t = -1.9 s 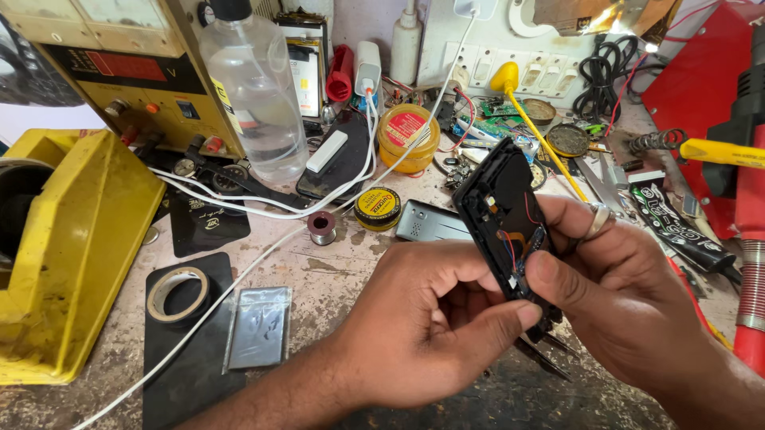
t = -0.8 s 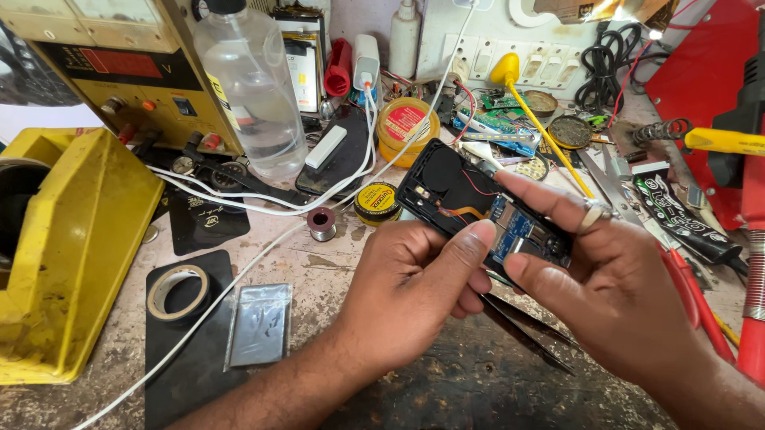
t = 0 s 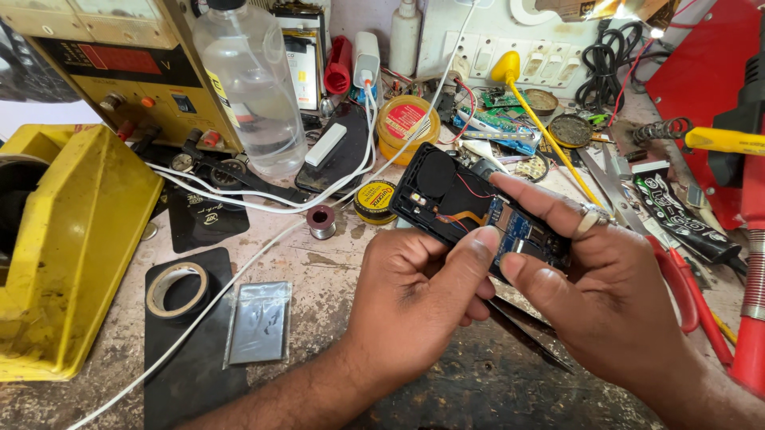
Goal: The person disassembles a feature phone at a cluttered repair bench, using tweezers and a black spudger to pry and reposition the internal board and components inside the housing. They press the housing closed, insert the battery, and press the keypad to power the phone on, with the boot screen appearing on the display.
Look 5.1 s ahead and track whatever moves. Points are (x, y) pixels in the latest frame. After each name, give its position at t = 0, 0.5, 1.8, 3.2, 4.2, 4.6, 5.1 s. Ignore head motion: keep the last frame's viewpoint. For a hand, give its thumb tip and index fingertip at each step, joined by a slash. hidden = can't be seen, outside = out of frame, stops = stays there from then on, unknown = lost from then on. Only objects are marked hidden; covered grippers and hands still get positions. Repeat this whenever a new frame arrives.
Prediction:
black phone housing with blue circuit board: (480, 219) (497, 197) (498, 207) (548, 198) (576, 204) (572, 208) (577, 211)
left hand: (485, 244)/(492, 276) (499, 265)/(506, 246) (497, 263)/(498, 240) (514, 272)/(498, 253) (517, 281)/(510, 265) (513, 276)/(500, 265) (514, 281)/(503, 271)
right hand: (514, 271)/(505, 192) (512, 268)/(527, 177) (542, 239)/(530, 215) (537, 246)/(546, 177) (551, 260)/(550, 206) (540, 263)/(555, 186) (537, 269)/(567, 191)

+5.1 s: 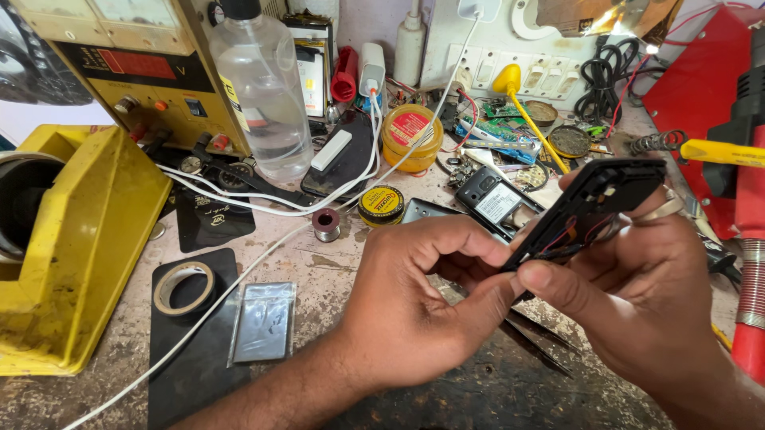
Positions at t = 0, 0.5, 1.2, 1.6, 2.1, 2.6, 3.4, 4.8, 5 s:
black phone housing with blue circuit board: (576, 219) (573, 210) (509, 244) (499, 222) (477, 195) (478, 196) (501, 247) (523, 257) (524, 261)
dark metal tweezers: (533, 334) (533, 334) (533, 334) (533, 334) (533, 334) (501, 299) (521, 314) stops
left hand: (514, 286)/(504, 275) (516, 284)/(508, 246) (508, 268)/(495, 229) (488, 238)/(484, 208) (468, 213)/(467, 183) (467, 208)/(468, 178) (502, 255)/(489, 222) (500, 274)/(505, 240) (496, 278)/(511, 242)
right hand: (537, 274)/(566, 199) (546, 246)/(557, 204) (533, 255)/(526, 231) (559, 224)/(583, 195) (512, 348)/(525, 301) (513, 325)/(513, 290) (540, 256)/(519, 232) (542, 280)/(542, 246) (540, 278)/(546, 248)

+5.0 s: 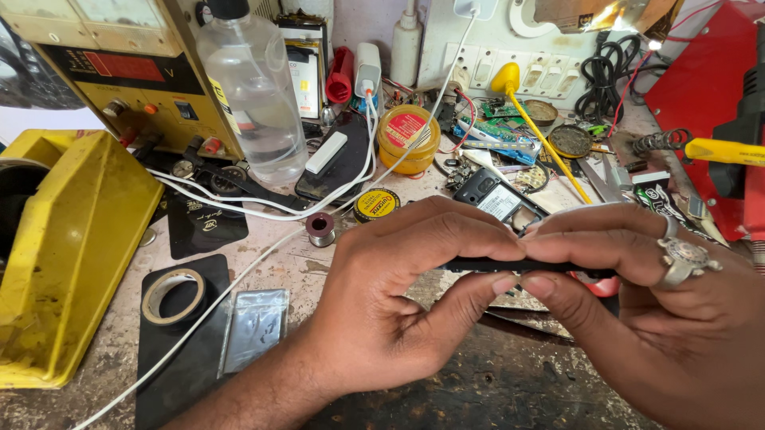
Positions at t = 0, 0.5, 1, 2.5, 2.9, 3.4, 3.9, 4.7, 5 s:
black phone housing with blue circuit board: (524, 265) (525, 268) (522, 267) (468, 205) (484, 231) (511, 257) (505, 260) (511, 271) (504, 257)
dark metal tweezers: (524, 322) (524, 322) (524, 322) (492, 320) (675, 199) (653, 257) (653, 273) (641, 305) (654, 286)
left hand: (495, 283)/(510, 247) (499, 283)/(509, 247) (501, 280)/(504, 251) (445, 208)/(444, 156) (472, 238)/(472, 204) (502, 261)/(504, 222) (492, 265)/(485, 166) (498, 268)/(502, 166) (495, 265)/(505, 159)
right hand: (541, 283)/(546, 252) (535, 283)/(548, 254) (532, 282)/(545, 255) (510, 352)/(510, 320) (674, 229)/(658, 172) (620, 264)/(652, 220) (610, 286)/(638, 241) (586, 290)/(630, 276) (608, 288)/(641, 248)

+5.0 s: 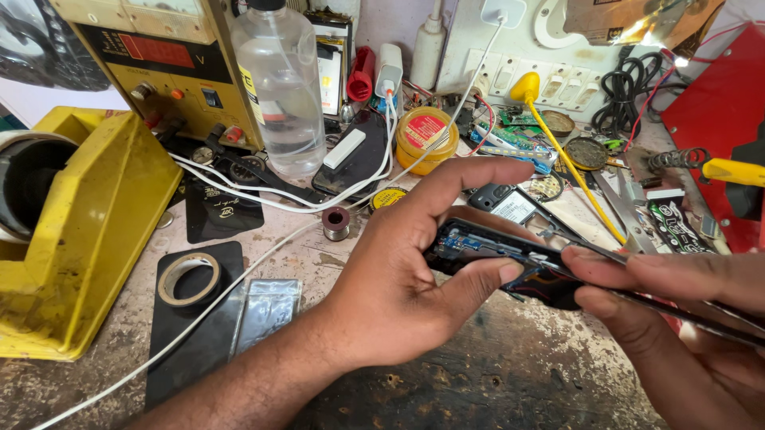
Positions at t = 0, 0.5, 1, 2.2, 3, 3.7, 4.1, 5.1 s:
black phone housing with blue circuit board: (516, 263) (523, 255) (525, 263) (485, 265) (490, 275) (493, 279) (493, 278) (486, 273)
dark metal tweezers: (669, 299) (668, 274) (679, 272) (620, 235) (612, 230) (625, 230) (625, 242) (610, 294)
left hand: (508, 269)/(525, 165) (522, 276)/(525, 156) (521, 288)/(540, 191) (476, 254)/(479, 238) (486, 256)/(491, 245) (478, 307)/(492, 246) (481, 301)/(493, 251) (478, 252)/(484, 245)
right hand: (618, 300)/(654, 263) (642, 270)/(657, 236) (642, 276)/(680, 239) (534, 253)/(557, 223) (536, 251)/(543, 222) (548, 261)/(553, 235) (545, 267)/(551, 244) (527, 283)/(539, 262)

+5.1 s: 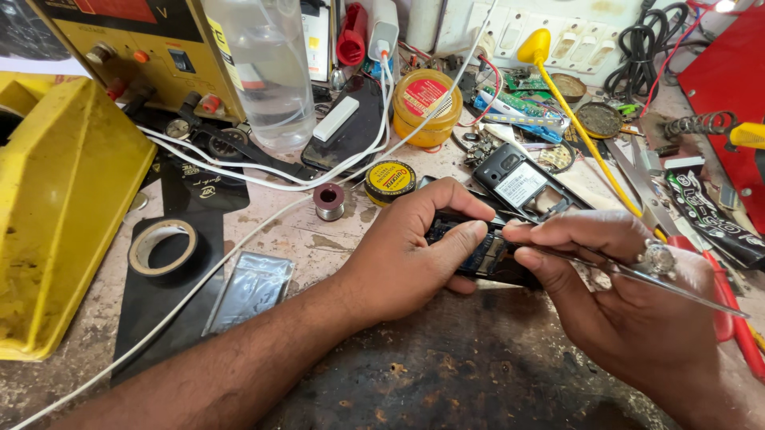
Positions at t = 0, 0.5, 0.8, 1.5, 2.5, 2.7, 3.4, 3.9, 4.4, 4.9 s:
black phone housing with blue circuit board: (490, 251) (493, 250) (493, 253) (492, 251) (496, 251) (496, 250) (505, 243) (525, 241) (520, 250) (536, 245)
dark metal tweezers: (628, 272) (627, 243) (634, 237) (628, 257) (630, 243) (624, 253) (667, 174) (580, 195) (544, 187) (544, 187)
left hand: (481, 229)/(488, 222) (483, 232)/(491, 222) (484, 235)/(493, 223) (483, 232)/(489, 220) (490, 245)/(490, 223) (490, 245)/(492, 224) (494, 235)/(497, 208) (508, 256)/(514, 220) (514, 251)/(498, 208) (500, 237)/(520, 203)
right hand: (534, 261)/(547, 238) (549, 253)/(560, 225) (549, 251)/(565, 222) (546, 257)/(559, 232) (550, 253)/(564, 222) (543, 255)/(554, 233) (671, 186)/(681, 142) (608, 242)/(595, 197) (602, 226)/(589, 184) (553, 247)/(542, 207)

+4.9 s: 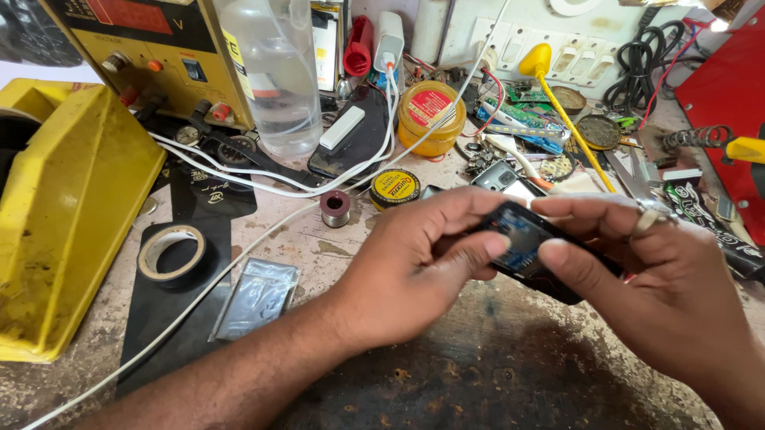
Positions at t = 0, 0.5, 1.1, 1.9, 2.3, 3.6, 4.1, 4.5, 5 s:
black phone housing with blue circuit board: (538, 253) (530, 257) (540, 260) (542, 267) (554, 252) (538, 250) (550, 253) (542, 257) (534, 250)
left hand: (503, 245)/(522, 212) (512, 266)/(535, 232) (529, 275)/(543, 216) (530, 281)/(548, 223) (531, 281)/(545, 232) (519, 270)/(531, 231) (532, 282)/(537, 240) (527, 272)/(529, 246) (517, 244)/(525, 210)
right hand: (554, 256)/(543, 216) (556, 261)/(556, 239) (568, 255)/(565, 230) (588, 245)/(568, 225) (593, 260)/(572, 228) (568, 271)/(566, 232) (579, 270)/(575, 230) (573, 273)/(566, 239) (558, 272)/(552, 214)

